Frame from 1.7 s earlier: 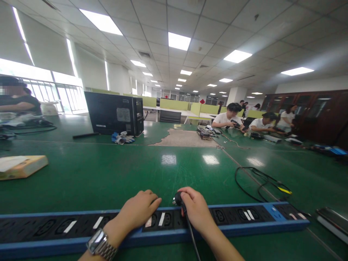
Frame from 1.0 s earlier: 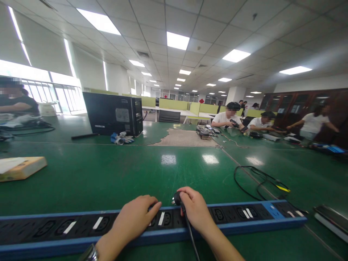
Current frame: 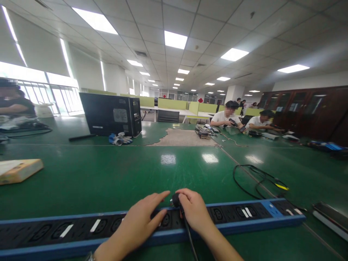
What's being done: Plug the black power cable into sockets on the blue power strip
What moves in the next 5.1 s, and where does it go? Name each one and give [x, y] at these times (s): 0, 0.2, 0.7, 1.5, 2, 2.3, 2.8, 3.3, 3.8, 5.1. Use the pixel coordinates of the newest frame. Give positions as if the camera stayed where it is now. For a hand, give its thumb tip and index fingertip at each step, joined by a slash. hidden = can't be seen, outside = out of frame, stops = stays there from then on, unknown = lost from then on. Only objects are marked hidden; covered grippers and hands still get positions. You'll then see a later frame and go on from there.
black power cable with plug: [176, 201] [179, 199] [177, 203] [222, 209] [236, 213] [234, 210] [235, 210] [274, 209] [267, 207] [284, 207]
left hand: [164, 212]/[171, 195] [176, 240]/[185, 197] [169, 223]/[176, 196] [175, 238]/[176, 211] stops
right hand: [180, 194]/[173, 196] [182, 193]/[174, 194] [181, 195]/[173, 196] [217, 198]/[215, 202] [232, 203]/[233, 208] [229, 208]/[229, 209] [230, 207]/[230, 208] [268, 202]/[265, 203] [262, 202]/[258, 201] [279, 201]/[278, 204]

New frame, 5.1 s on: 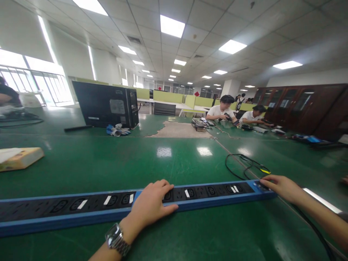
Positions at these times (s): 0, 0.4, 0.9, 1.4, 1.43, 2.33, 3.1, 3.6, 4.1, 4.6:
black power cable with plug: [264, 185] [259, 185] [260, 185] [259, 184] [259, 184] [259, 184] [258, 183] [254, 184] [253, 186] [251, 186]
left hand: [176, 206]/[175, 188] [175, 207]/[175, 189] [193, 209]/[194, 174] [187, 205]/[184, 185] [187, 205]/[184, 185] [187, 206]/[187, 181] [145, 210]/[143, 187] stops
right hand: [260, 180]/[260, 183] [256, 179]/[255, 184] [256, 179]/[255, 186] [255, 179]/[256, 185] [255, 179]/[256, 185] [252, 181]/[254, 185] [255, 179]/[258, 184] [249, 179]/[253, 186] stops

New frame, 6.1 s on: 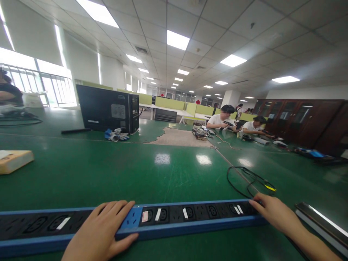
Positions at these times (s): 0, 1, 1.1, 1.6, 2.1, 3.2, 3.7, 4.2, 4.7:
black power cable with plug: [256, 206] [253, 208] [252, 206] [255, 206] [257, 205] [230, 207] [227, 207] [227, 208] [209, 204]
right hand: [251, 199]/[253, 205] [248, 175]/[254, 168] [247, 191]/[253, 194] [252, 199]/[260, 209] [254, 195]/[264, 207] [227, 196]/[233, 204] [224, 200]/[228, 205] [224, 202]/[227, 207] [210, 193]/[217, 202]

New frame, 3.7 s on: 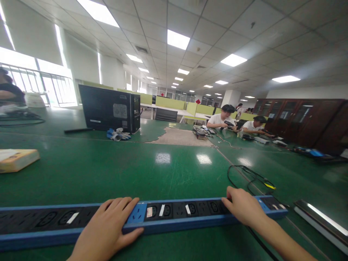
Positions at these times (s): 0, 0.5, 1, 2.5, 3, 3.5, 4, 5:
black power cable with plug: [228, 204] [228, 204] [211, 200] [183, 204] [181, 206] [182, 209] [181, 210] [181, 213]
left hand: [140, 225]/[139, 199] [139, 226]/[139, 200] [140, 226]/[140, 200] [139, 227]/[140, 201] [139, 227]/[139, 200] [140, 231]/[140, 203] [139, 235]/[139, 206] [139, 237]/[139, 208]
right hand: [225, 197]/[229, 202] [225, 199]/[228, 203] [212, 190]/[218, 199] [182, 200]/[182, 203] [181, 203]/[181, 203] [182, 206]/[182, 207] [184, 203]/[183, 206] [185, 201]/[185, 205]

